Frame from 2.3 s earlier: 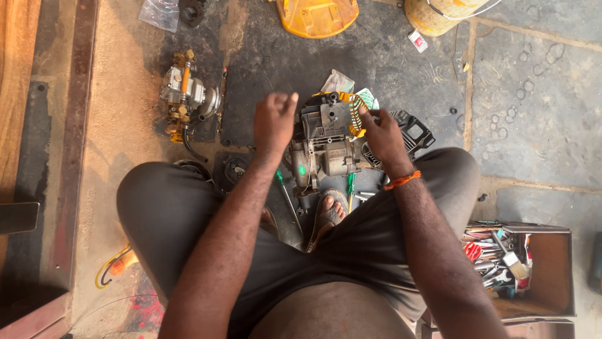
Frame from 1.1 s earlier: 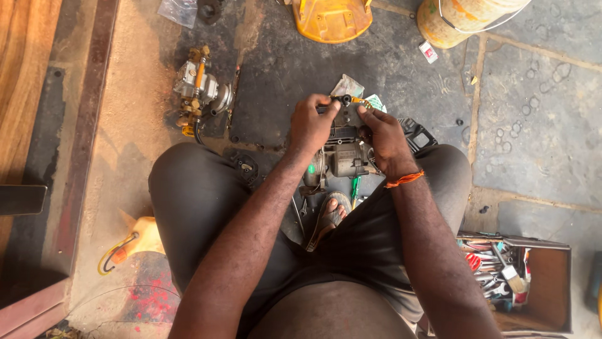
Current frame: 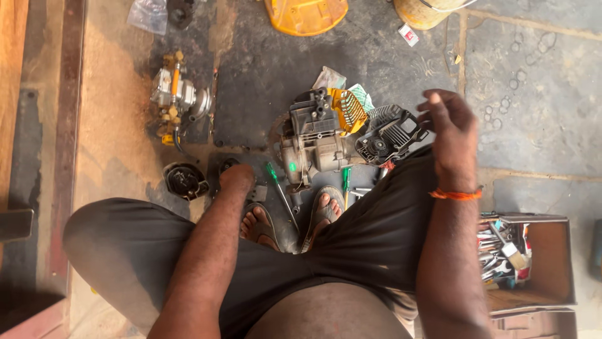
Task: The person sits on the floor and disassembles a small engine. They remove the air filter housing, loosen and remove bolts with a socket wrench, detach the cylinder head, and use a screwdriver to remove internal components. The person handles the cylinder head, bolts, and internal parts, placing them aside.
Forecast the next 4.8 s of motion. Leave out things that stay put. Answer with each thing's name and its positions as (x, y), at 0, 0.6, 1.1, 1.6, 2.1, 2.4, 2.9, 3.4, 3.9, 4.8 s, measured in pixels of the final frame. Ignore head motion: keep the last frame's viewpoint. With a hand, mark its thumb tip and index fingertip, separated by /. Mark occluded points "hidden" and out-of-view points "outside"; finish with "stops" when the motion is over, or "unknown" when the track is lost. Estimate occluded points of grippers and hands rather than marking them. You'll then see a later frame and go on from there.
blue T-handle wrench: hidden hidden hidden hidden hidden hidden hidden (519, 120) (338, 91) (323, 92)
left hand: (257, 179)/(247, 178) (224, 132)/(217, 132) (148, 166)/(142, 166) (130, 186)/(123, 183) (122, 187)/(113, 181) (139, 167)/(131, 168) (166, 142)/(148, 139) (242, 108)/(234, 87) (322, 110)/(322, 102) (323, 113)/(321, 108)
right hand: (434, 98)/(428, 95) (412, 205)/(411, 197) (370, 221)/(373, 218) (385, 208)/(385, 206) (378, 197)/(387, 200) (385, 202)/(392, 206) (399, 207)/(401, 211) (501, 139)/(491, 149) (338, 100)/(345, 94) (316, 88)/(338, 97)

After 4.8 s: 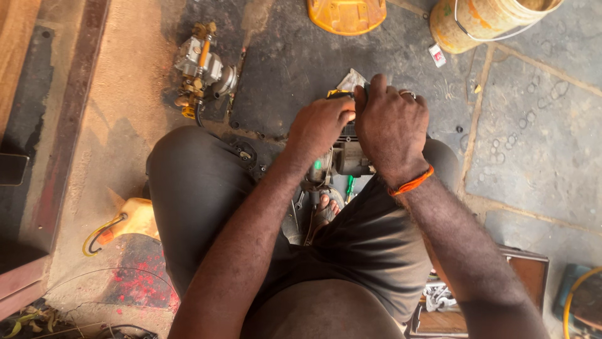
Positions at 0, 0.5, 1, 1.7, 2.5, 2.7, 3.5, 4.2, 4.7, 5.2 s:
blue T-handle wrench: (365, 96) (366, 90) (362, 95) (364, 99) (364, 110) (372, 97) (369, 91) (357, 104) (366, 108) (357, 102)
small grey engine block: (343, 153) (342, 140) (342, 137) (345, 139) (347, 143) (351, 147) stops
left hand: (355, 115)/(353, 110) (351, 140)/(336, 95) (348, 140)/(333, 99) (348, 137)/(336, 98) (350, 139)/(335, 93) (354, 130)/(339, 91) (356, 114)/(355, 106) (355, 118)/(353, 109) (352, 117)/(350, 106) (356, 118)/(354, 110)
right hand: (359, 91)/(379, 103) (368, 87)/(379, 93) (364, 99)/(373, 101) (355, 113)/(364, 86) (379, 112)/(367, 98) (378, 105)/(362, 100) (372, 115)/(363, 102) (370, 120)/(366, 93) (358, 117)/(373, 86) (364, 119)/(357, 81)

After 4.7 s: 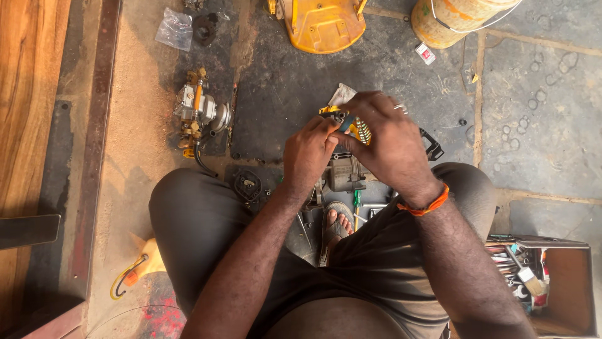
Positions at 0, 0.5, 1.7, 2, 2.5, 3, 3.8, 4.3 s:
blue T-handle wrench: (346, 123) (336, 120) (366, 110) hidden hidden hidden hidden (353, 113)
small grey engine block: (337, 164) (337, 164) (337, 164) (337, 164) (332, 157) (338, 149) (340, 153) (342, 159)
left hand: (339, 132)/(336, 122) (342, 134)/(339, 126) (355, 123)/(351, 116) (355, 134)/(337, 103) (352, 135)/(333, 109) (350, 129)/(330, 106) (353, 138)/(338, 113) (359, 142)/(336, 113)
right hand: (334, 136)/(343, 104) (340, 137)/(325, 104) (357, 114)/(365, 90) (358, 107)/(371, 96) (351, 79)/(375, 89) (355, 79)/(371, 91) (361, 101)/(364, 106) (347, 123)/(354, 102)

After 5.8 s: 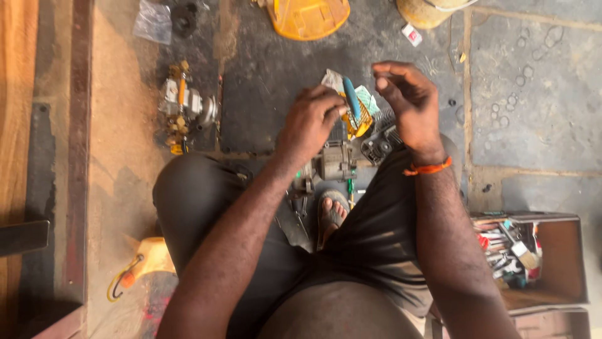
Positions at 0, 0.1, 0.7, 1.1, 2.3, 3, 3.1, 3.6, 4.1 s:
right hand: (373, 89)/(371, 70) (370, 96)/(369, 75) (364, 114)/(355, 92) (362, 99)/(350, 94) (368, 99)/(358, 105) (368, 97)/(367, 94) (367, 102)/(369, 87) (358, 112)/(355, 92) (361, 110)/(344, 99)

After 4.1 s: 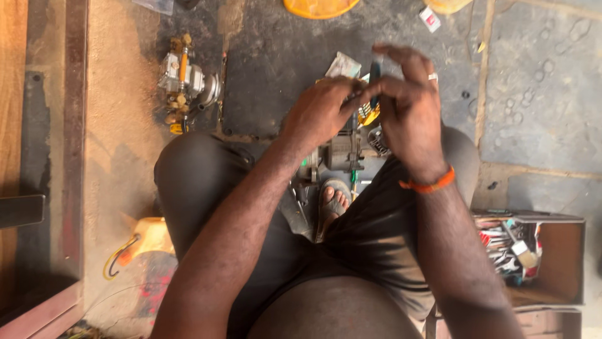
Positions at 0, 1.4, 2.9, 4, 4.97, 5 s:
blue T-handle wrench: (374, 83) (373, 75) (351, 85) (337, 93) stops
left hand: (365, 100)/(364, 93) (358, 93)/(357, 85) (346, 103)/(341, 95) (340, 104)/(341, 85) (327, 113)/(329, 105) (327, 113)/(327, 105)
right hand: (377, 93)/(361, 79) (361, 93)/(376, 60) (357, 107)/(346, 86) (345, 107)/(360, 85) (336, 107)/(340, 97) (335, 108)/(339, 97)

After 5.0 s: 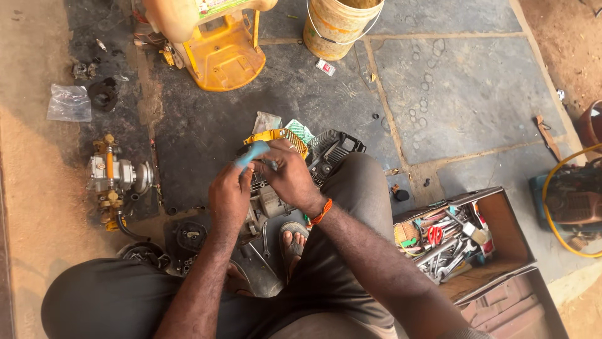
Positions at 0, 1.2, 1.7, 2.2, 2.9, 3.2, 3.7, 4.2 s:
blue T-handle wrench: (252, 155) (258, 150) (261, 150) (265, 155) (260, 148) (288, 123) (277, 132) (270, 139)
left hand: (250, 171)/(249, 164) (252, 166)/(251, 160) (259, 165)/(253, 161) (260, 166)/(254, 159) (259, 168)/(254, 158) (260, 165)/(254, 157) (220, 156)/(228, 153) (218, 153)/(227, 154)
right hand: (251, 167)/(251, 157) (252, 165)/(247, 155) (253, 164)/(259, 147) (255, 167)/(253, 155) (257, 163)/(256, 155) (281, 145)/(278, 140) (268, 154)/(277, 151) (266, 155)/(270, 152)

